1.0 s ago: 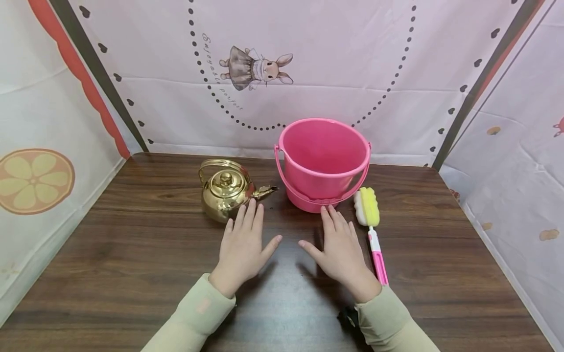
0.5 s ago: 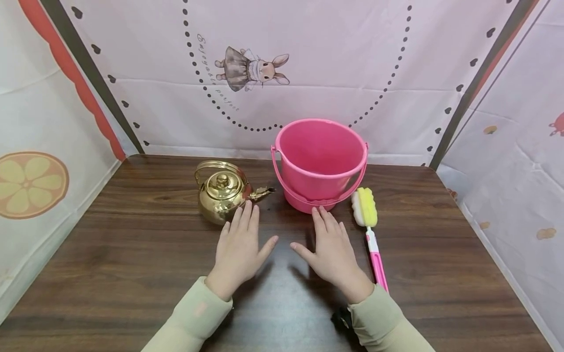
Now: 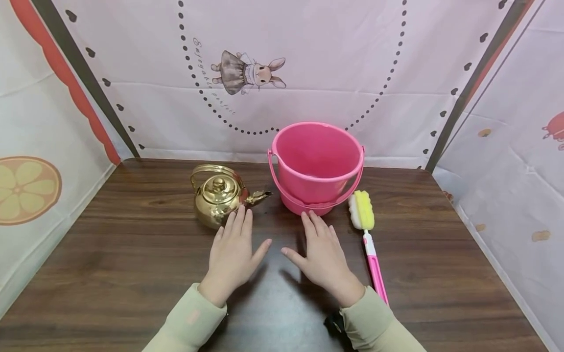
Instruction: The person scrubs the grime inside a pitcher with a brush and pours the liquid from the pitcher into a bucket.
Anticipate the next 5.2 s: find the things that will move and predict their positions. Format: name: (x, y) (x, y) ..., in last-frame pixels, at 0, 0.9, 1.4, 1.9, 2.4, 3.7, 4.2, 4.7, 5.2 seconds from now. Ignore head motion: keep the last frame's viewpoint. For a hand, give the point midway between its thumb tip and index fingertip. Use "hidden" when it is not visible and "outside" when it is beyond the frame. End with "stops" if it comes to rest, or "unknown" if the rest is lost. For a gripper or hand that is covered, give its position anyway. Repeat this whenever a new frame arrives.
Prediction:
left hand: (250, 224) (245, 224) (244, 224) (241, 224) (235, 223) (221, 219) (213, 217) (204, 213) (194, 204)

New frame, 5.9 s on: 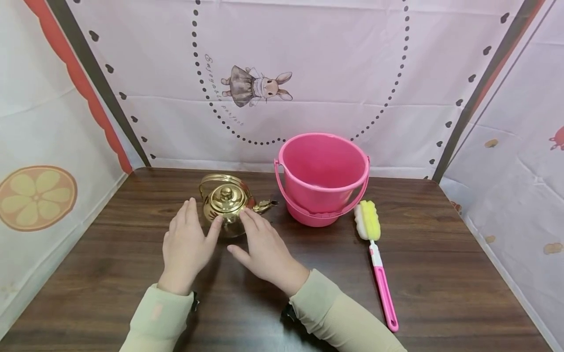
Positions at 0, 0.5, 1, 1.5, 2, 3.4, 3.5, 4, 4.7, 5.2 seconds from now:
left hand: (196, 206) (194, 201) (190, 195) (186, 190) (188, 186) (194, 177) (194, 178) unknown
right hand: (225, 227) (223, 224) (222, 218) (222, 214) (219, 212) (211, 196) stops

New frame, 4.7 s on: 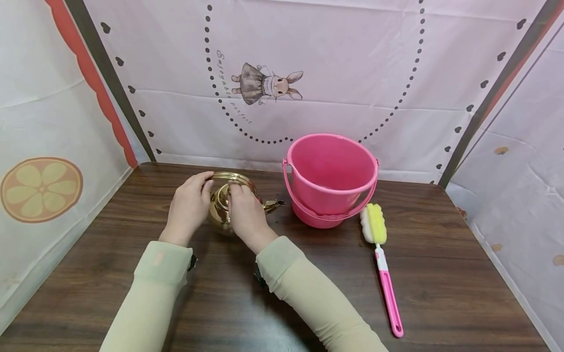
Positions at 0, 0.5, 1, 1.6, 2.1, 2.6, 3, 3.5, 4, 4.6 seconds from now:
gold teapot lid: (233, 197) (233, 195) (233, 195) (232, 195) (231, 199) (231, 202) (231, 205) (237, 208) (249, 208) (259, 209)
right hand: (219, 189) (218, 190) (218, 190) (218, 189) (220, 192) (220, 196) (220, 199) (226, 201) (239, 201) (248, 202)

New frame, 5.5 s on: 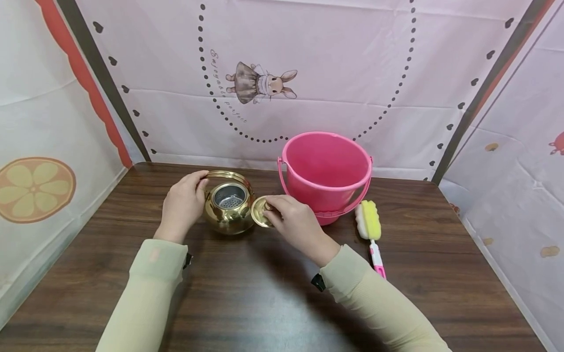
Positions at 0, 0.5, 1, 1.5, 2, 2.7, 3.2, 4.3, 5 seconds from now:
gold teapot lid: (265, 211) (274, 215) (281, 218) (284, 223) (288, 230) (296, 233) (305, 236) (315, 238) (321, 241)
right hand: (254, 205) (262, 209) (269, 212) (273, 217) (276, 222) (285, 228) (293, 230) (303, 232) (308, 235)

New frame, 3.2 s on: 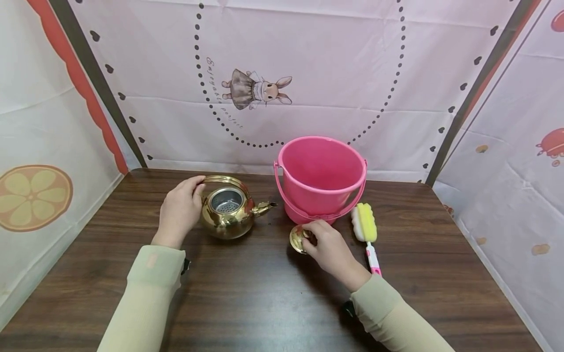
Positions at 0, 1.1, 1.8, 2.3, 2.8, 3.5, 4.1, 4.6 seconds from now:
gold teapot lid: (302, 239) (312, 241) (317, 243) (320, 247) stops
right hand: (290, 233) (300, 235) (305, 238) (310, 241) (310, 244) (311, 244) (311, 244) (305, 241)

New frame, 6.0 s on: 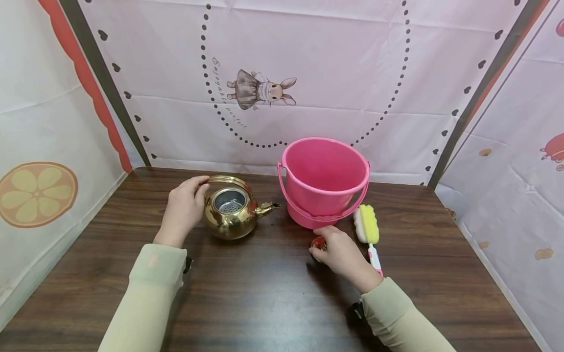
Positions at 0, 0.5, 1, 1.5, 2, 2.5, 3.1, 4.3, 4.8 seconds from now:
right hand: (301, 240) (294, 239) (291, 239) (286, 239) (280, 240) (279, 240) (274, 240) stops

